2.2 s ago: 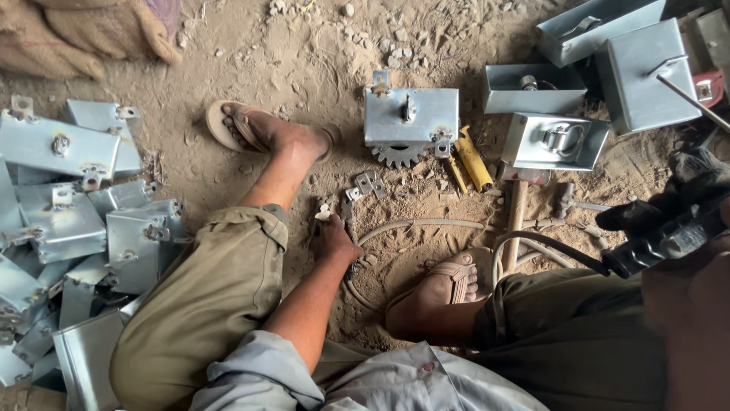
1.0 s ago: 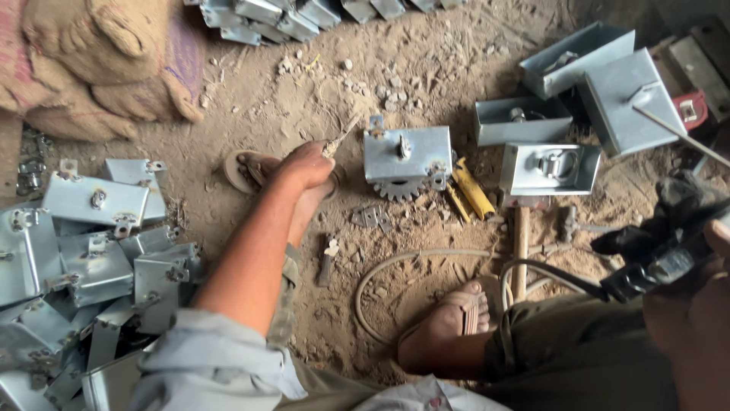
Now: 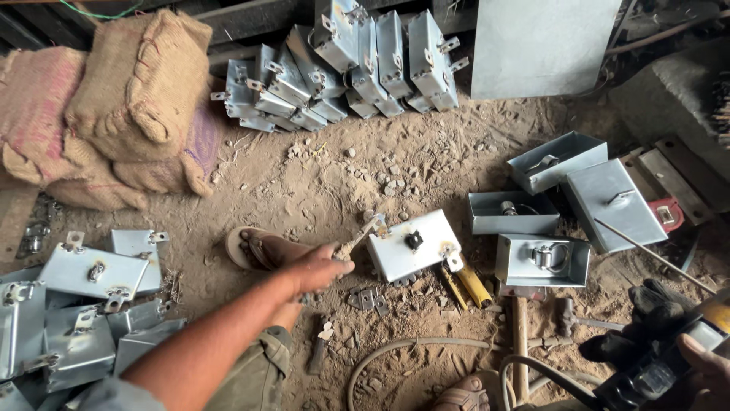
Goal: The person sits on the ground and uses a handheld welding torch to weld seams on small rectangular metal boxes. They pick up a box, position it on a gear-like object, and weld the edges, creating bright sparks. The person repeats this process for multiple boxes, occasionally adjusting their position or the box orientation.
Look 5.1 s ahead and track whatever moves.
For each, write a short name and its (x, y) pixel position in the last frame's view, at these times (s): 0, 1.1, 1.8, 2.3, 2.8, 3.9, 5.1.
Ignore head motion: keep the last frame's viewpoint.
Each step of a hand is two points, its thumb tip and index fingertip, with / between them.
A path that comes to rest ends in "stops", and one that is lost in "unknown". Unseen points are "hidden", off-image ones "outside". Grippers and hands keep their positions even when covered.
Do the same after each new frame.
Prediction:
welding electrode holder with black glove: (673, 354) (721, 356) (723, 360) outside (720, 334) (576, 315) (487, 293)
pliers: (348, 247) (371, 51) (397, 352) hidden hidden (401, 397) (401, 397)
metal box with welded tabs: (413, 244) (387, 16) (453, 95) hidden hidden hidden hidden
metal box with ring latch: (543, 261) (543, 261) (543, 261) (563, 259) (539, 267) (393, 259) (395, 255)
left hand: (348, 266)/(336, 244) (391, 66)/(371, 66) (383, 370)/(384, 336) (520, 270)/(497, 241) (509, 266)/(491, 237) (360, 263)/(354, 224) (378, 283)/(382, 240)
right hand: (707, 331)/(677, 309) (688, 304)/(668, 290) outside/(723, 329) outside outside/(714, 309) (542, 324)/(578, 293) (457, 321)/(498, 279)

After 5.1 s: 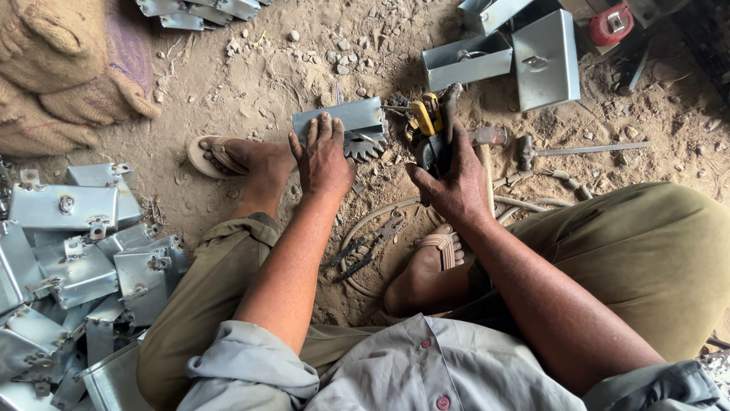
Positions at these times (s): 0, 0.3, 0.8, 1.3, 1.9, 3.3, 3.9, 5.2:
welding electrode holder with black glove: (433, 131) (432, 132) (426, 135) (424, 136) (447, 129) (433, 131) (440, 124) (449, 118)
left hand: (339, 164)/(331, 118) (342, 166)/(331, 120) (338, 162)/(332, 118) (337, 163)/(332, 118) (337, 160)/(338, 122) (334, 156)/(331, 118) stops
right hand: (409, 167)/(444, 114) (408, 167)/(442, 113) (409, 175)/(442, 107) (410, 178)/(440, 111) (424, 162)/(443, 126) (412, 167)/(440, 122) (415, 159)/(455, 102) (423, 149)/(457, 100)

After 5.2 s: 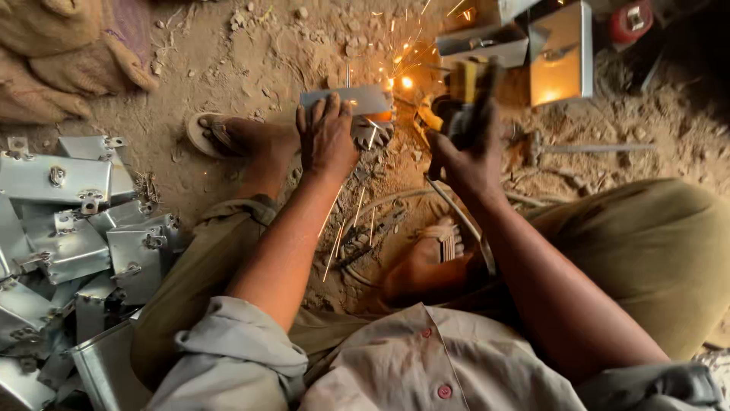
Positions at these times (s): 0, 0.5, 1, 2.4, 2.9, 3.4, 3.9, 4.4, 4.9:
welding electrode holder with black glove: (465, 103) (535, 122) (456, 138) (448, 145) (443, 142) (492, 129) (497, 126) (497, 124) (484, 124)
metal box with ring latch: (344, 105) (350, 113) (351, 96) (356, 99) (357, 97) (359, 100) (361, 100) (364, 141) (367, 106)
left hand: (338, 134)/(343, 101) (355, 125)/(328, 82) (351, 93)/(332, 94) (354, 95)/(341, 99) (356, 94)/(343, 107) (350, 93)/(317, 101) (351, 125)/(345, 131) (363, 107)/(346, 95) (355, 72)/(346, 65)
right hand: (437, 135)/(476, 84) (517, 120)/(525, 112) (429, 177)/(467, 137) (422, 186)/(458, 153) (424, 187)/(451, 148) (450, 158)/(494, 112) (457, 157)/(498, 113) (456, 152)/(497, 117) (454, 161)/(493, 119)

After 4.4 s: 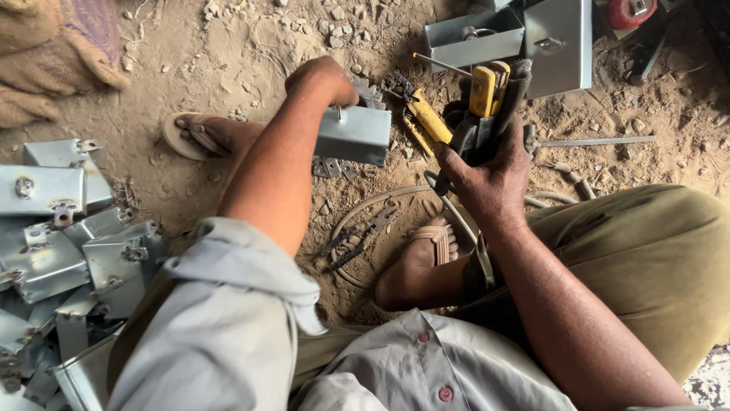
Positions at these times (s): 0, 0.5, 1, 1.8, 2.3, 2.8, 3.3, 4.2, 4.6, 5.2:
welding electrode holder with black glove: (481, 116) (469, 117) (459, 117) (465, 109) (449, 110) (454, 106) (457, 100) (356, 109) (313, 74) (306, 73)
metal box with ring latch: (347, 134) (348, 98) (353, 94) (351, 93) (351, 95) (345, 93) (348, 93) (315, 83) stops
left hand: (345, 99)/(327, 86) (335, 61)/(325, 54) (338, 104)/(340, 98) (340, 107)/(339, 110) (338, 113)/(340, 101) (342, 105)/(338, 97) (339, 109)/(340, 91) (233, 186)/(215, 162) (221, 191)/(200, 169) (231, 189)/(205, 168)
right hand: (440, 147)/(482, 109) (438, 156)/(477, 111) (430, 155)/(466, 122) (434, 154)/(451, 132) (420, 145)/(459, 112) (426, 148)/(456, 110) (428, 140)/(466, 96) (356, 153)/(346, 75) (321, 121)/(307, 46) (315, 120)/(301, 45)

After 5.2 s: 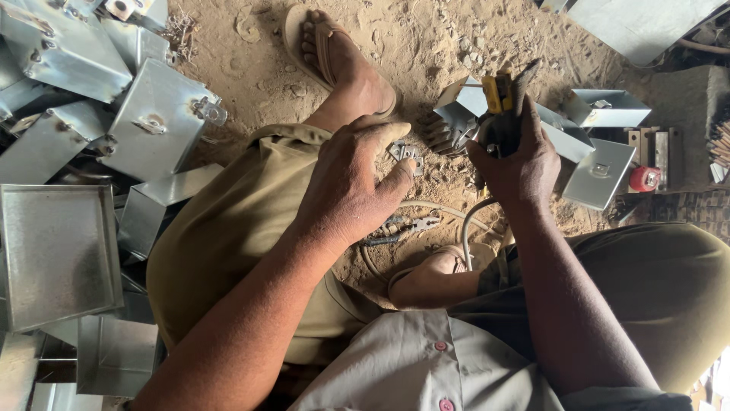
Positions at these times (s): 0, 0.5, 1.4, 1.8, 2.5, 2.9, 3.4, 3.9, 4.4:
welding electrode holder with black glove: (502, 111) (508, 120) (515, 109) (510, 110) (555, 112) (622, 135) (666, 166) (684, 173) (676, 172)
metal box with ring latch: (463, 103) (463, 103) (463, 103) (463, 103) (463, 103) (463, 103) (491, 111) (450, 115) (482, 87)
left hand: (407, 163)/(401, 125) (406, 170)/(402, 130) (406, 172)/(399, 138) (400, 174)/(398, 142) (397, 173)/(392, 142) (396, 173)/(394, 145) (485, 84)/(467, 68) (466, 79)/(456, 67) (479, 53)/(474, 51)
right hand: (467, 148)/(522, 89) (475, 146)/(507, 97) (479, 138)/(530, 85) (475, 136)/(510, 91) (509, 134)/(578, 87) (572, 147)/(631, 122) (619, 164)/(668, 155) (641, 172)/(677, 166) (635, 168)/(668, 163)

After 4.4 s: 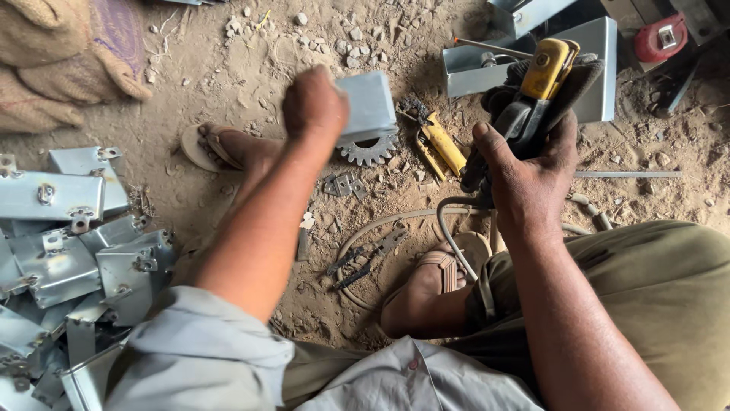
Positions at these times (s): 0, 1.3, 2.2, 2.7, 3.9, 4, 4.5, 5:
welding electrode holder with black glove: (534, 100) (416, 149) (419, 144) (418, 146) (376, 167) (375, 167) (380, 158) (380, 155)
metal box with ring latch: (359, 107) (364, 122) stops
left hand: (330, 88)/(328, 88) (385, 178)/(384, 179) (384, 178)/(385, 172) (382, 181)/(384, 174) (265, 243)/(274, 223) (265, 244)/(273, 224) (269, 245)/(275, 224) (276, 244)/(283, 224)
right hand: (482, 128)/(525, 92) (384, 172)/(417, 151) (392, 175)/(422, 140) (386, 169)/(412, 149) (384, 194)/(379, 154) (384, 192)/(378, 155) (393, 183)/(380, 149) (392, 174)/(372, 143)

